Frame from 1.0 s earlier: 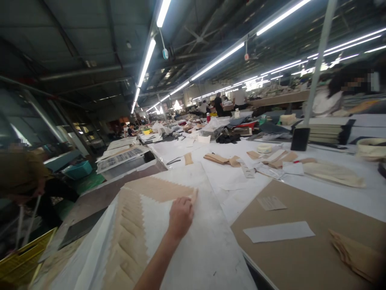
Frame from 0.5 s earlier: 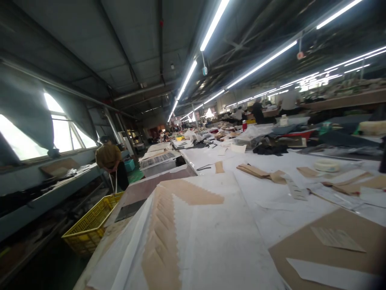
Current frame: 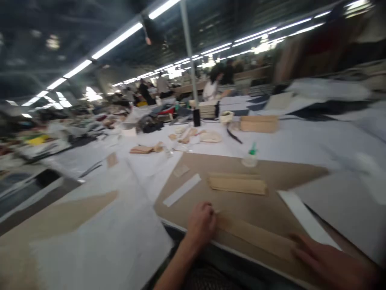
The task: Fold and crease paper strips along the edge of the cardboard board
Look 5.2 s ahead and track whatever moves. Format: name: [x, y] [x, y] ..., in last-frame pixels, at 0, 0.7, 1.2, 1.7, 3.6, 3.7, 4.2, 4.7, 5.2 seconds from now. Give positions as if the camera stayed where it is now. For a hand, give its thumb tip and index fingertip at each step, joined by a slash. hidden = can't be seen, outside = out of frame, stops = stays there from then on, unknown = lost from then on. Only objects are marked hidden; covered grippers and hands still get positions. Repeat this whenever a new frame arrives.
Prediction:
tan strip: [256, 236] [242, 239] [225, 234] [230, 234] [241, 236] stops
white paper strip: [308, 220] [308, 220] [308, 220] [308, 220] hidden [294, 214] [303, 280] outside [239, 253]
left hand: [216, 214]/[217, 218] [200, 208]/[200, 203] unknown

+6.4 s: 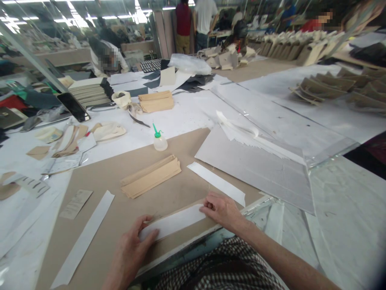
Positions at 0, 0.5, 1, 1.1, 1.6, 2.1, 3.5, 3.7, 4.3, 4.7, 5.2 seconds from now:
left hand: [155, 227]/[150, 220] [147, 232]/[145, 223] [140, 237]/[139, 224] [140, 238]/[139, 224] [140, 238]/[139, 225] [141, 238]/[140, 226] [143, 237]/[140, 228] [140, 236]/[134, 224] [138, 260]/[149, 240] [187, 226]/[191, 221] [189, 231]/[192, 218]
right hand: [203, 207]/[208, 211] [202, 205]/[207, 210] [197, 206]/[207, 208] [197, 206]/[207, 208] [199, 206]/[207, 208] [201, 206]/[207, 209] [203, 205]/[199, 202] [204, 208]/[195, 212] [201, 213]/[195, 214] [210, 211]/[197, 212] [204, 245]/[196, 222]

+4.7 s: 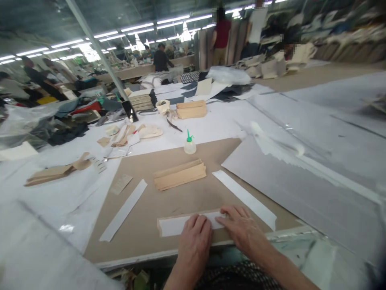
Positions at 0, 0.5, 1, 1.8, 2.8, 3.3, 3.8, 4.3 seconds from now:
left hand: [207, 230]/[211, 227] [208, 235]/[213, 225] [207, 234]/[212, 228] [160, 231]/[161, 227] [148, 225]/[146, 221] [164, 224]/[162, 213] [162, 229]/[162, 214] [162, 230]/[162, 216]
right hand: [233, 223]/[218, 220] [222, 256]/[216, 229] [231, 230]/[225, 219] [179, 228]/[171, 228] [183, 218]/[183, 227] [180, 220]/[181, 233] [179, 223]/[179, 232] [177, 235]/[172, 237]

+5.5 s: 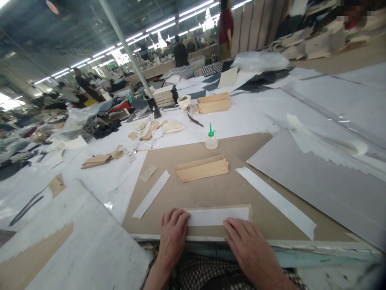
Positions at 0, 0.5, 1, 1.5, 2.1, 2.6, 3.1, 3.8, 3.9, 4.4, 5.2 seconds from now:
left hand: [184, 220]/[189, 216] [184, 229]/[192, 223] [220, 227]/[227, 226] [241, 227]/[246, 230] [248, 232]/[253, 225] [246, 232]/[252, 224] [246, 233]/[250, 222] [246, 233]/[251, 221] [247, 234]/[250, 222] [246, 235]/[250, 222] [246, 238]/[251, 228]
right hand: [230, 235]/[223, 224] [234, 234]/[227, 224] [269, 235]/[265, 233] [269, 234]/[260, 227] [267, 228]/[253, 220] [266, 226]/[250, 219] [263, 226]/[248, 218] [261, 226]/[243, 211] [263, 223]/[246, 212] [260, 225]/[247, 220] [263, 228]/[248, 222]

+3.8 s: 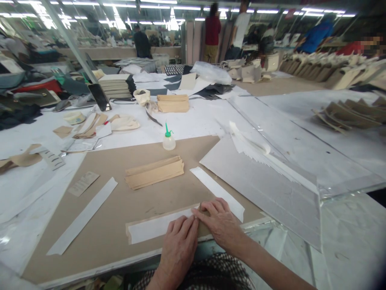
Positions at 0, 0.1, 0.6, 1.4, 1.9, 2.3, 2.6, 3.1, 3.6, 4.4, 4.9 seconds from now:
left hand: [195, 232]/[199, 218] [196, 233]/[199, 219] [195, 233]/[199, 220] [194, 237]/[199, 226] [193, 232]/[198, 226] [189, 221]/[197, 211] stops
right hand: [208, 220]/[193, 209] [209, 218]/[196, 210] [207, 220]/[196, 218] [209, 222]/[198, 220] [213, 218]/[204, 219] [213, 214]/[202, 211] [211, 211]/[198, 206] [207, 210]/[198, 208] [206, 210]/[200, 206] [206, 218]/[197, 214] [207, 214]/[197, 210]

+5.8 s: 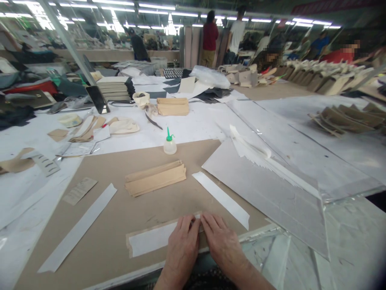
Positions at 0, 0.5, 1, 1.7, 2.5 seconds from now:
left hand: [195, 228]/[202, 220] [140, 232]/[140, 225] [134, 238]/[131, 235] [120, 249]/[121, 228] [119, 262]/[129, 252]
right hand: [212, 229]/[200, 218] [203, 220]/[200, 217] [174, 247]/[156, 241] [151, 256]/[132, 260] [148, 257]/[128, 255]

